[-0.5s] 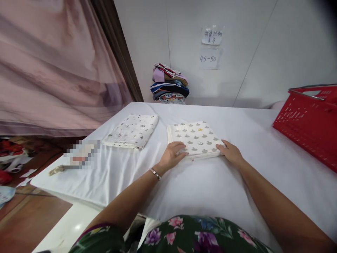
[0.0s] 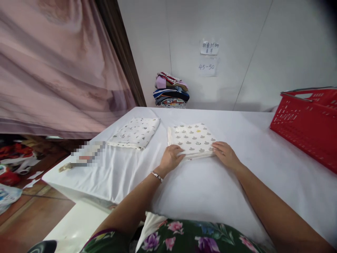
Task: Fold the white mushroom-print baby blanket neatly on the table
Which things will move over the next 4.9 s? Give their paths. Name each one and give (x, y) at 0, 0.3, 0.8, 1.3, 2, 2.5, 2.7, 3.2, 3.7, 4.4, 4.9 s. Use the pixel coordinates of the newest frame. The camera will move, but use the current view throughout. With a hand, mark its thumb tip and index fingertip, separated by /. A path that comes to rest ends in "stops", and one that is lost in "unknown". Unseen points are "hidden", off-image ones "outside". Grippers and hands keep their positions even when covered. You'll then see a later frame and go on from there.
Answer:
white mushroom-print baby blanket: (192, 140) (192, 140) (194, 139) (194, 138) (194, 139) (192, 139) (192, 139) (196, 141) (201, 142) stops
left hand: (184, 154)/(184, 152) (184, 156)/(185, 155) (184, 157)/(184, 152) (183, 155)/(184, 152) (183, 154)/(184, 151) (186, 159)/(187, 149) (186, 163)/(188, 151) (189, 166)/(191, 155) (186, 155)/(188, 149) (173, 139)/(177, 135) (174, 139)/(177, 135)
right hand: (215, 149)/(211, 146) (216, 149)/(212, 148) (223, 148)/(219, 145) (221, 152)/(217, 144) (222, 151)/(217, 145) (217, 155)/(213, 142) (218, 156)/(213, 144) (224, 146)/(219, 141) (226, 145)/(221, 140) (189, 151)/(190, 156) (190, 152)/(190, 155)

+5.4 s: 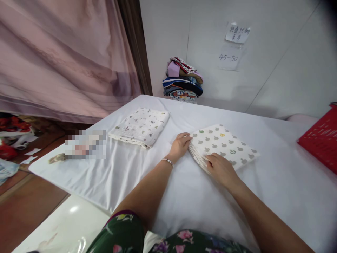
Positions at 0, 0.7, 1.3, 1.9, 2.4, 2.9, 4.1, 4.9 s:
left hand: (188, 141)/(193, 139) (193, 144)/(196, 143) (190, 148)/(195, 145) (192, 150)/(196, 146) (193, 148)/(196, 146) stops
right hand: (211, 162)/(208, 166) (210, 162)/(206, 163) (208, 163)/(206, 166) (211, 160)/(204, 156) (210, 162)/(204, 162) (209, 166)/(206, 165) (207, 166)/(202, 160) (207, 168)/(202, 162)

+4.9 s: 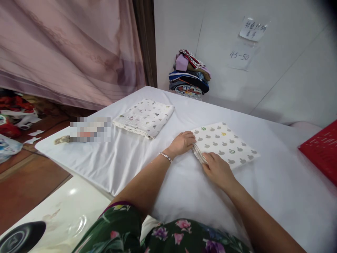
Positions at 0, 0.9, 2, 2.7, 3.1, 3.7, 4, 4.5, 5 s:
left hand: (193, 145)/(196, 143) (193, 147)/(197, 143) (193, 149)/(198, 143) (194, 150)/(199, 143) (194, 149)/(198, 143) (192, 145)/(197, 139) (189, 141)/(194, 137) (187, 141)/(193, 138) (199, 135)/(200, 131)

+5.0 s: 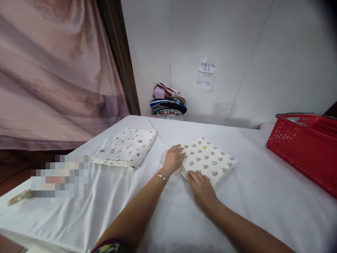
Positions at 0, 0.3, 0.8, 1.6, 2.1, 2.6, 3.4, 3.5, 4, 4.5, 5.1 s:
white mushroom-print baby blanket: (205, 161) (206, 160) (205, 161) (204, 166) (203, 168) (204, 169) (201, 153) (201, 152) stops
left hand: (184, 154)/(184, 150) (184, 155)/(183, 149) (183, 150)/(181, 149) (191, 161)/(187, 150) (194, 161)/(190, 150) (187, 156)/(180, 153) (188, 146)/(183, 145) (188, 147)/(182, 144) (192, 163)/(193, 157) (196, 163)/(197, 164) (195, 162)/(197, 165)
right hand: (197, 184)/(187, 177) (197, 187)/(187, 179) (209, 201)/(201, 187) (217, 169)/(213, 158) (210, 165)/(212, 157) (220, 169)/(224, 158) (215, 151)/(217, 145) (215, 152)/(217, 146) (218, 165)/(213, 164) (212, 163)/(207, 164) (213, 163)/(208, 163)

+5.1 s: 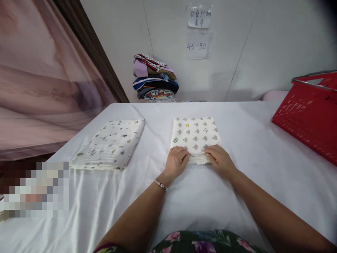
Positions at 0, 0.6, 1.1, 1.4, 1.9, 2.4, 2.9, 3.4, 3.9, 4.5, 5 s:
left hand: (188, 154)/(190, 157) (188, 156)/(193, 155) (191, 157)/(193, 157) (192, 158)/(194, 157) (192, 157)/(194, 156) (192, 156)/(192, 158) (193, 158)/(193, 159) stops

